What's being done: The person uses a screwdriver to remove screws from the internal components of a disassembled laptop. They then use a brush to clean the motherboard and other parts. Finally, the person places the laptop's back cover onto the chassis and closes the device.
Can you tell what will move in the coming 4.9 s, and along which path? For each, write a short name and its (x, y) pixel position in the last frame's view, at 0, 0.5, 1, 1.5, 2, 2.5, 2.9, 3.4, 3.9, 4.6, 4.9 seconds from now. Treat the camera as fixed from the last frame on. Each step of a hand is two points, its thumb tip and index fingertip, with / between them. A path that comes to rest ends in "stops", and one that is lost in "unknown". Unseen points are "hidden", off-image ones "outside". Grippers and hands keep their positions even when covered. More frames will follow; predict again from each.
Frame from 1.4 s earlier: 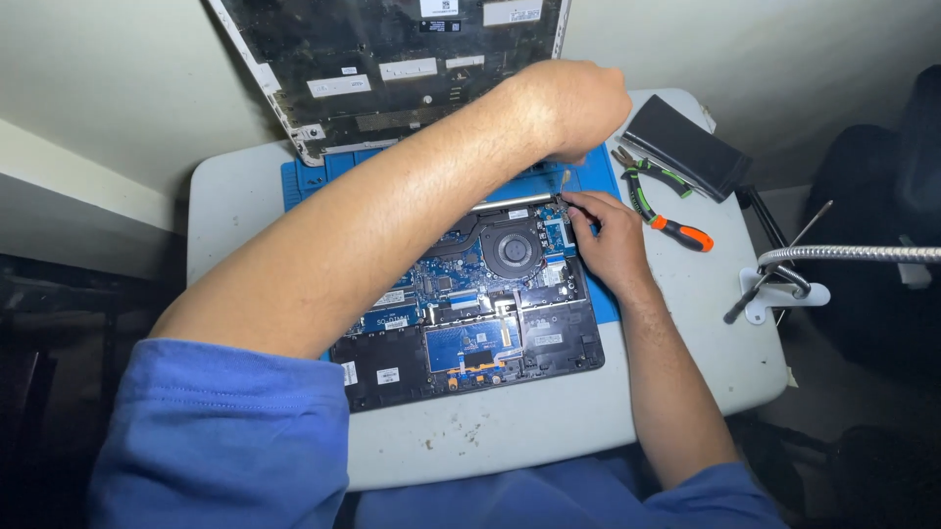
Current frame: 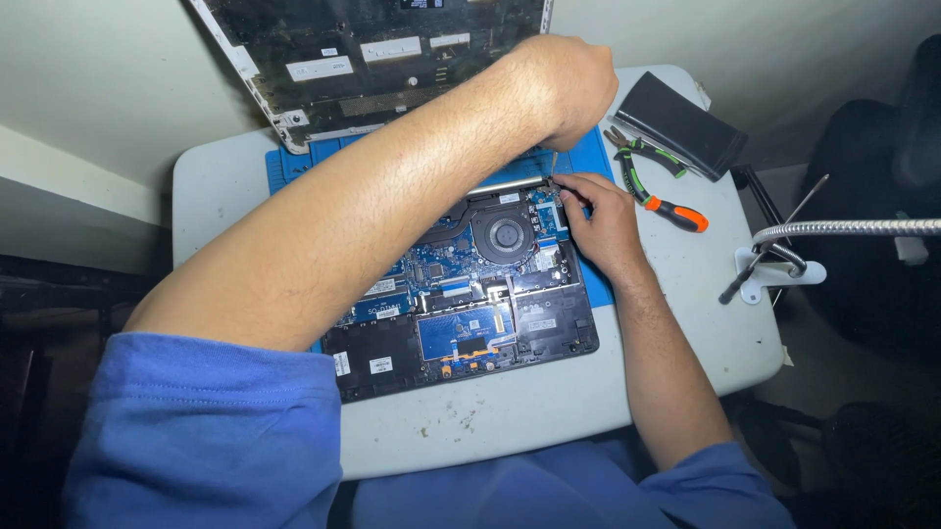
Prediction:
screwdriver with dark handle: (556, 157) (560, 156) (564, 156) (559, 153) (560, 156) (546, 155) (240, 226) (233, 300) stops
white and black toothbrush: hidden hidden hidden hidden hidden (292, 338) (292, 338) (292, 338) (318, 321) (420, 301) (429, 274)
left hand: (559, 117)/(557, 122) (560, 123)/(569, 120) (562, 135)/(569, 116) (560, 105)/(547, 114) (567, 106)/(553, 118) (524, 101)/(518, 116) (252, 239)/(252, 238) (256, 313)/(244, 310) (298, 353)/(306, 340) (390, 329)/(415, 315) (399, 298)/(429, 282)
right hand: (564, 191)/(553, 175) (564, 193)/(555, 176) (565, 193)/(556, 175) (567, 195)/(554, 170) (568, 194)/(555, 171) (568, 194)/(554, 173) (574, 207)/(547, 190) stops

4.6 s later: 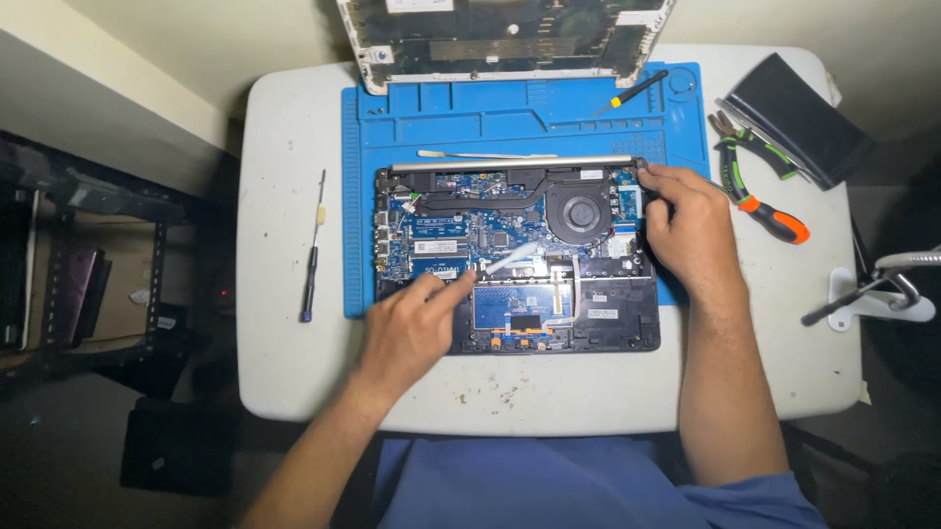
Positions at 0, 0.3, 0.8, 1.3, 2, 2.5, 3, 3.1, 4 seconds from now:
white and black toothbrush: (482, 272) (497, 246) (551, 221) (590, 218) (472, 238) (366, 256) (354, 225) (365, 213) (396, 212)
left hand: (446, 296)/(473, 285) (461, 266)/(494, 254) (513, 234)/(543, 229) (554, 222)/(575, 225) (431, 258)/(462, 245) (335, 282)/(358, 258) (338, 256)/(344, 233) (352, 242)/(357, 217) (365, 235)/(384, 213)

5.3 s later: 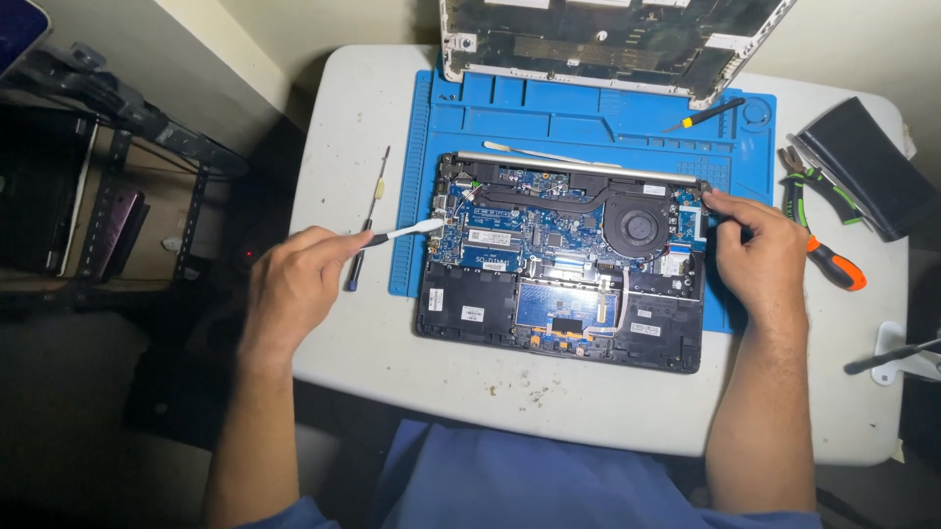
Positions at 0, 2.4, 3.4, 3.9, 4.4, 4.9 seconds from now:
white and black toothbrush: (385, 237) (389, 243) (413, 222) stops
silver laptop back cover: (603, 35) hidden (551, 301) (561, 310) (557, 261) (561, 259)
left hand: (340, 250)/(366, 235) (385, 267)/(380, 255) (418, 320)/(422, 273) (424, 304)/(414, 269) (440, 264)/(418, 238) (445, 265)/(422, 238)

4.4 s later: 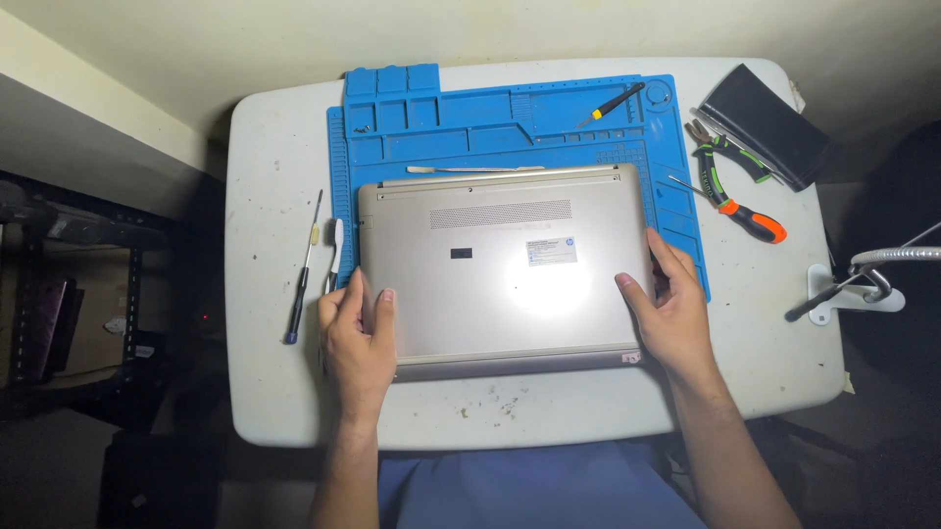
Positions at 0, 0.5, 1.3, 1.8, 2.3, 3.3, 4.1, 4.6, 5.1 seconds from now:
silver laptop back cover: (503, 267) (506, 265) (507, 261) (508, 262) (508, 264) (514, 262) (520, 256) (526, 207) (517, 214)
laptop: (503, 276) (503, 276) (503, 276) (503, 276) (503, 276) (514, 272) (520, 266) (512, 277) (516, 280)
left hand: (386, 295)/(359, 273) (391, 295)/(363, 272) (392, 286)/(364, 268) (396, 341)/(369, 332) (395, 342)/(371, 336) (394, 362)/(354, 302) (369, 299)/(377, 293) (370, 236)/(333, 222) (365, 247)/(349, 234)
right hand: (623, 277)/(655, 231) (621, 273)/(655, 235) (621, 267)/(651, 233) (631, 312)/(656, 302) (631, 314)/(655, 308) (662, 312)/(644, 302) (767, 308)/(637, 281) (679, 304)/(664, 309) (706, 252)/(709, 218)

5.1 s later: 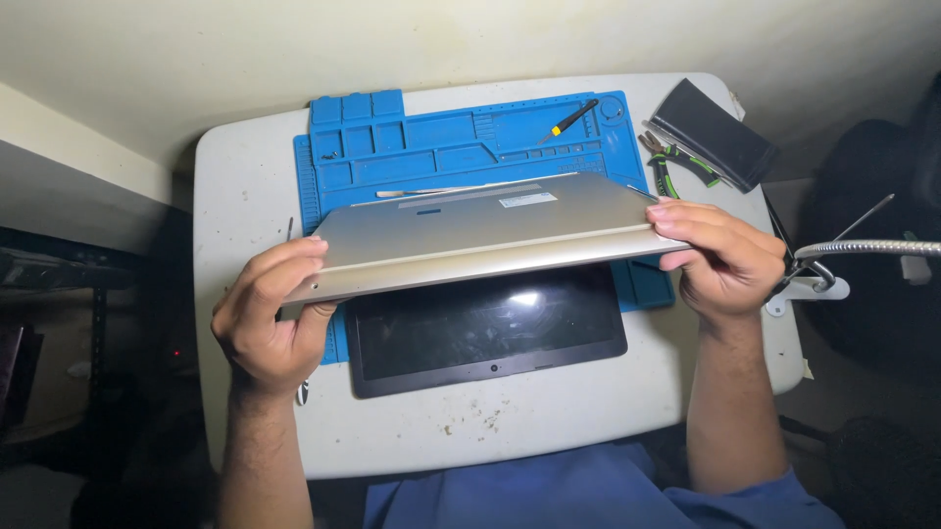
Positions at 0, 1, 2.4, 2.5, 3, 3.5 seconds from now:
left hand: (336, 277)/(319, 265) (508, 269)/(525, 255) (308, 254)/(320, 236) (311, 254)/(321, 237) (325, 249)/(341, 227) (332, 233)/(343, 223)
right hand: (661, 259)/(661, 227) (673, 257)/(676, 230) (620, 207)/(620, 191) (614, 210)/(621, 191) (602, 212)/(588, 184) (594, 200)/(582, 181)

